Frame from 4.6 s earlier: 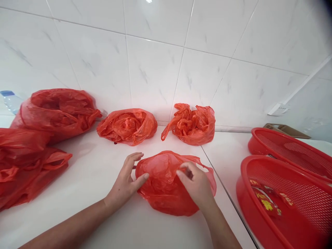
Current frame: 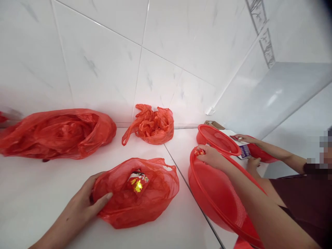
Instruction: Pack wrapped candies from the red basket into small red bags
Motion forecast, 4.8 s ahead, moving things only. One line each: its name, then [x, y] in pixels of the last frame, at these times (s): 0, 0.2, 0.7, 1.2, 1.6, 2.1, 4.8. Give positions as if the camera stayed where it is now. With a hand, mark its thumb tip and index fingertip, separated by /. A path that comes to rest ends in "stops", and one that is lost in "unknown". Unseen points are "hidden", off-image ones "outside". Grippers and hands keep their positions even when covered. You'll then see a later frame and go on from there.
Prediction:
small red plastic bag: [136, 193] [138, 193] [138, 194] [139, 194] [140, 189] [145, 193] [161, 200]
red and gold wrapped candies: [137, 183] [137, 183] [137, 183] [137, 183] [137, 184] [140, 185] [135, 197]
red wrapped candies with yellow lettering: [200, 151] [176, 160] [158, 197] [158, 197] [154, 191] [147, 199] [155, 205]
left hand: [112, 190]/[109, 173] [111, 190]/[111, 173] [109, 192]/[110, 174] [109, 192]/[111, 174] [110, 193]/[110, 174] [112, 199]/[108, 177] [123, 175]/[124, 174]
right hand: [198, 155]/[198, 156] [177, 164]/[176, 165] [167, 167]/[162, 157] [171, 183]/[184, 167] [170, 165]/[170, 165] [176, 179]/[182, 167] [214, 225]/[211, 207]

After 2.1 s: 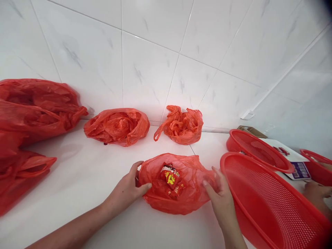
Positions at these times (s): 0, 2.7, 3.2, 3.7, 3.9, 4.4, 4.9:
small red plastic bag: [175, 184] [193, 192] [183, 186] [174, 181] [174, 167] [171, 177] [170, 165]
red and gold wrapped candies: [170, 176] [168, 184] [166, 186] [164, 187] hidden hidden hidden
red wrapped candies with yellow lettering: [177, 190] [188, 195] hidden hidden hidden hidden hidden
left hand: [150, 180]/[146, 163] [160, 163]/[160, 162] [136, 181]/[139, 151] [158, 172]/[159, 171] [148, 145]/[149, 151] [154, 189]/[161, 175] [155, 151]/[162, 155]
right hand: [205, 179]/[211, 168] [252, 235]/[248, 216] unknown

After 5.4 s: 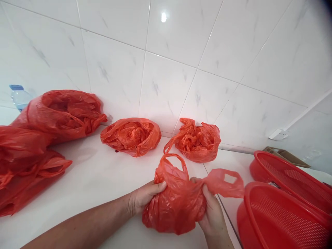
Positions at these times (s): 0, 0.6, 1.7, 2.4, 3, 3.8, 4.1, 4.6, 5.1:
small red plastic bag: [175, 201] [172, 205] [166, 217] [170, 213] [183, 212] [188, 200] [156, 222] [56, 172] [56, 160]
left hand: [167, 183]/[179, 186] [165, 177]/[171, 181] [168, 176]/[171, 186] [174, 181]/[177, 185] [175, 204]/[184, 206] [184, 240]/[198, 213] [152, 224]/[165, 211] [50, 216]/[78, 172] [74, 172]/[84, 159]
right hand: [203, 181]/[196, 179] [199, 180]/[184, 178] [176, 186]/[170, 178] [174, 187]/[179, 179] [195, 182]/[192, 178] [199, 179]/[198, 178] unknown

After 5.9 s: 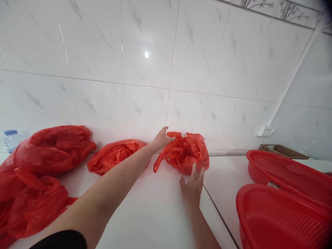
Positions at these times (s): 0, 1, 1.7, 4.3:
small red plastic bag: [174, 139] [168, 126] [147, 233] [160, 228]
left hand: [175, 138]/[168, 128] [159, 116]/[155, 108] [145, 191]/[140, 187] [147, 238]/[159, 224]
right hand: [184, 177]/[195, 164] [190, 173]/[199, 162] [194, 213]/[190, 211] [208, 243]/[215, 212]

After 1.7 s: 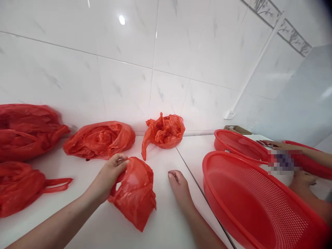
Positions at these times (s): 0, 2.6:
small red plastic bag: [135, 190] [145, 188]
left hand: [132, 162]/[127, 160] [135, 197]/[144, 186]
right hand: [172, 175]/[169, 174] [181, 187]/[186, 168]

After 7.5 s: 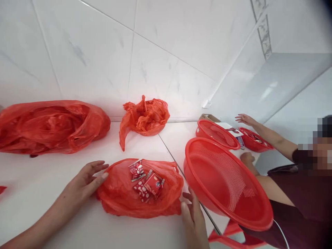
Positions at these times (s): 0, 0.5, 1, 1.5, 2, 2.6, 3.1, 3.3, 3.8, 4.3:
small red plastic bag: [140, 188] [137, 165] [130, 188] [125, 187] [129, 194] [128, 168] [112, 176] [97, 182] [87, 226] [135, 187]
red and white wrapped candies: [147, 181] [145, 168] [137, 184] [127, 196] [132, 196] hidden hidden hidden hidden hidden
left hand: [109, 172]/[107, 162] [108, 143]/[107, 130] unknown
right hand: [186, 199]/[190, 186] [182, 172]/[180, 167] [179, 171]/[181, 177] [198, 127]/[198, 126] [187, 146]/[189, 143] [199, 120]/[197, 121] [182, 134]/[183, 125] [184, 135]/[186, 122] [110, 171]/[126, 135] [160, 144]/[165, 133]

